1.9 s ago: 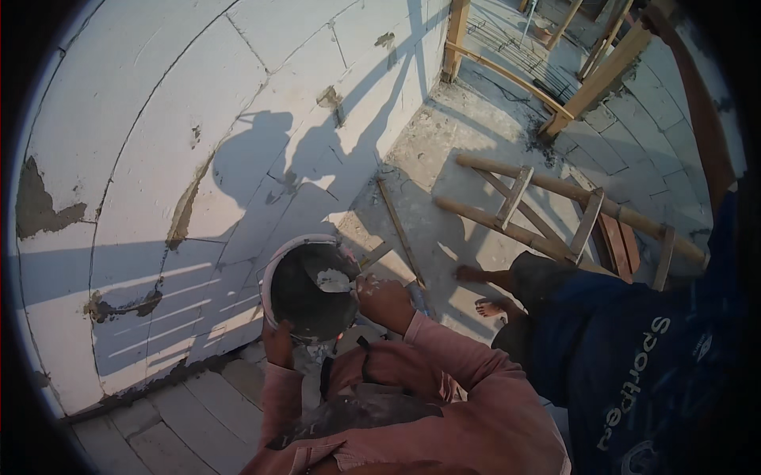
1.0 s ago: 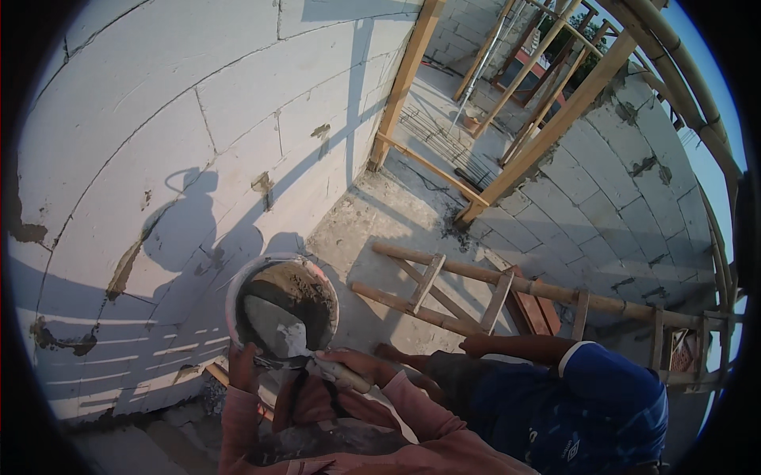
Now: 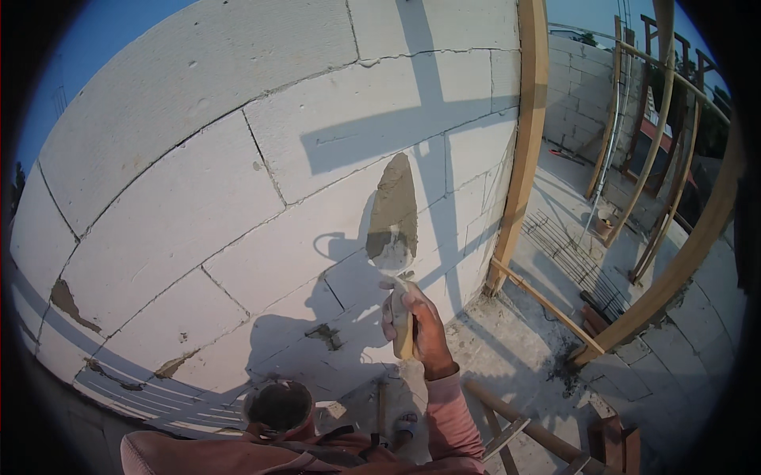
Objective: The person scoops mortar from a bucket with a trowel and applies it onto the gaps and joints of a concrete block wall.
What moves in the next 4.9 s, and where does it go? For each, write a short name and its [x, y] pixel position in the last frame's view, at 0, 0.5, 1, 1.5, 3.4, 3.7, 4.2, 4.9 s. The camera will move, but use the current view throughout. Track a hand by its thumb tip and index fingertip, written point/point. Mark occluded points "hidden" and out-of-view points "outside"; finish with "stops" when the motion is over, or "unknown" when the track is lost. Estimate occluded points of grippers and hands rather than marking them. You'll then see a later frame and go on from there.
mortar bucket: [281, 408] [291, 416] [298, 416] [326, 408] [379, 387] [381, 371] [387, 354] [390, 353]
trowel with wooden handle: [394, 252] [386, 68] [401, 41] [383, 12] [451, 248] [439, 316] [409, 341] [421, 343]
left hand: [293, 424]/[294, 417] [309, 418]/[303, 412] [325, 432]/[311, 427] [342, 421]/[334, 423] [379, 407]/[382, 405] [381, 395]/[375, 392] [381, 391]/[356, 381] [390, 389]/[376, 383]
right hand: [411, 290]/[387, 281] [407, 99]/[417, 94] [424, 77]/[431, 64] [406, 38]/[416, 29] [477, 243]/[475, 255] [466, 333]/[462, 321] [430, 324]/[422, 319] [445, 349]/[440, 338]

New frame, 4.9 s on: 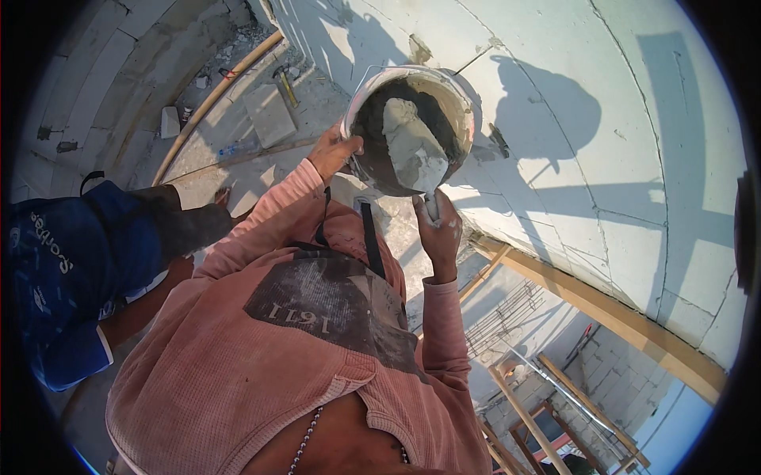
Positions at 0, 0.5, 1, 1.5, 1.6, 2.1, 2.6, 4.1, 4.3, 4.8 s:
mortar bucket: [408, 129] [354, 120] [289, 150] [293, 152] [289, 155] [283, 150] [287, 152] [390, 140] [425, 158] [436, 200]
trowel with wooden handle: [423, 166] [474, 129] [507, 101] [540, 93] [543, 96] [473, 104] [496, 93] [409, 186] [428, 200] [416, 200]
left hand: [360, 136]/[365, 119] [319, 139]/[319, 137] [266, 178]/[267, 177] [267, 180]/[272, 183] [262, 180]/[267, 182] [257, 178]/[260, 177] [261, 179]/[266, 182] [354, 127]/[355, 120] [395, 139]/[405, 131] [421, 168]/[446, 156]
right hand: [417, 196]/[430, 188] [461, 156]/[472, 152] [508, 123]/[503, 126] [547, 125]/[535, 123] [541, 131]/[532, 127] [465, 129]/[474, 127] [486, 120]/[497, 117] [410, 235]/[426, 224] [424, 236]/[433, 233] [419, 226]/[420, 227]

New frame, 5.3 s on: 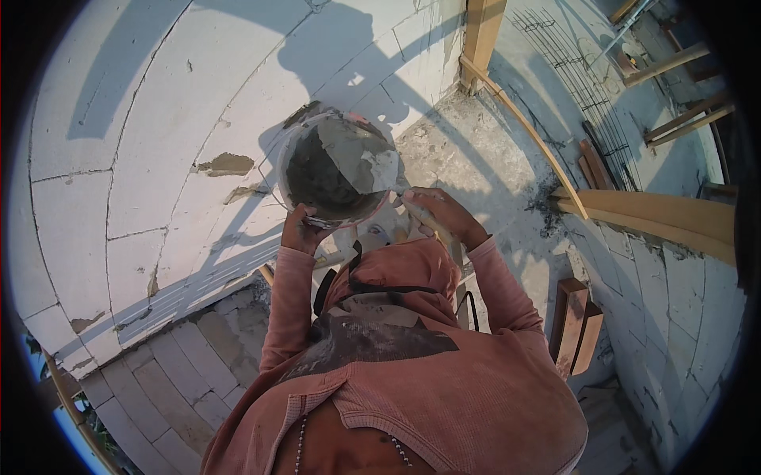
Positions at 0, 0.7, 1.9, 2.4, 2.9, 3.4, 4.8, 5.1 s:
mortar bucket: [337, 166] [361, 158] [403, 137] [417, 111] [402, 114] [368, 141] [278, 240] [273, 246]
trowel with wooden handle: [380, 173] [403, 164] [412, 150] [439, 112] [416, 125] [388, 136] [293, 240] [266, 229]
left hand: [307, 203]/[315, 196] [336, 168]/[343, 167] [368, 143]/[374, 120] [385, 127]/[382, 103] [373, 137]/[363, 112] [344, 163]/[338, 151] [281, 270]/[280, 258] [279, 278]/[284, 270]
right hand: [410, 189]/[401, 199] [428, 201]/[402, 210] [428, 185]/[440, 172] [464, 152]/[471, 126] [447, 142]/[451, 124] [419, 146]/[424, 132] [310, 252]/[318, 240] [290, 252]/[293, 234]

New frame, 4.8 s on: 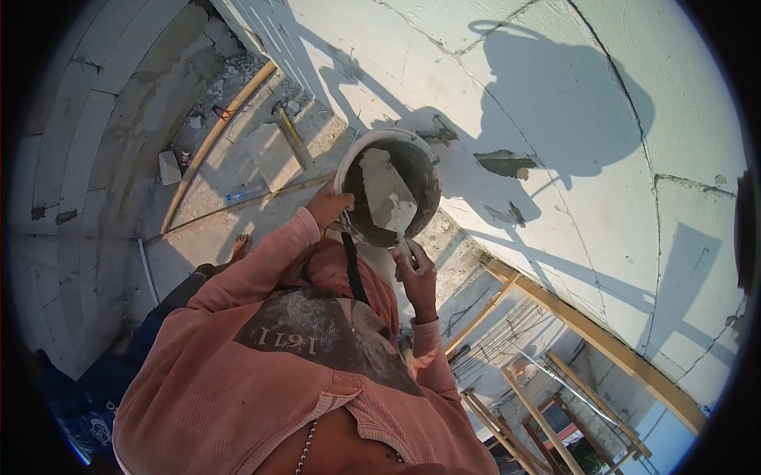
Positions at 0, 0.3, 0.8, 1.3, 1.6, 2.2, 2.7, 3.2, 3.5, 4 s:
mortar bucket: [388, 188] [372, 174] [373, 185] [351, 192] [338, 177] [321, 186] [327, 185] stops
trowel with wooden handle: [394, 213] [413, 191] [418, 211] [383, 198] [377, 170] [370, 126] [373, 133] [372, 132] stops
left hand: [354, 203]/[355, 180] [333, 190]/[334, 179] [353, 207]/[349, 196] [338, 212]/[336, 208] [327, 197]/[328, 197] [315, 205]/[316, 204] [321, 204]/[319, 202] stops
right hand: [395, 252]/[400, 246] [398, 241]/[412, 230] [414, 245]/[421, 235] [388, 226]/[391, 222] [380, 195]/[386, 190] [377, 136]/[383, 139] [374, 152]/[382, 149] [373, 159]/[384, 155] [366, 147]/[375, 139] [372, 145]/[376, 146]

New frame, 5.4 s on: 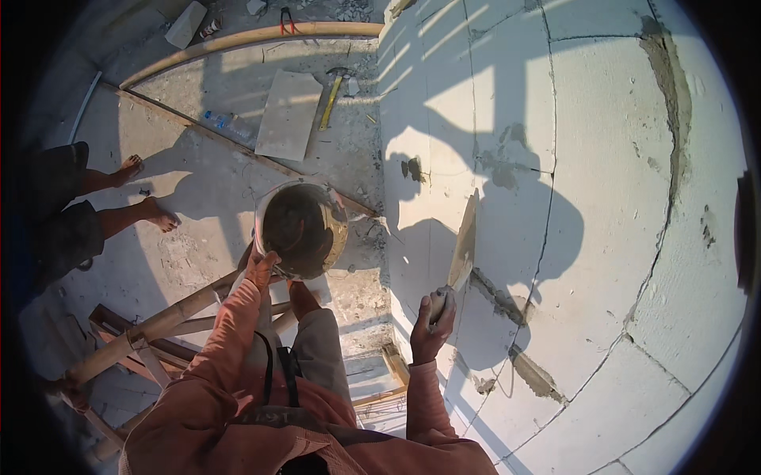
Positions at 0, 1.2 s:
mortar bucket: [301, 229] [380, 323]
trowel with wooden handle: [460, 259] [387, 336]
left hand: [276, 245]/[269, 232] [325, 347]/[319, 293]
right hand: [427, 294]/[446, 286] [405, 380]/[418, 352]

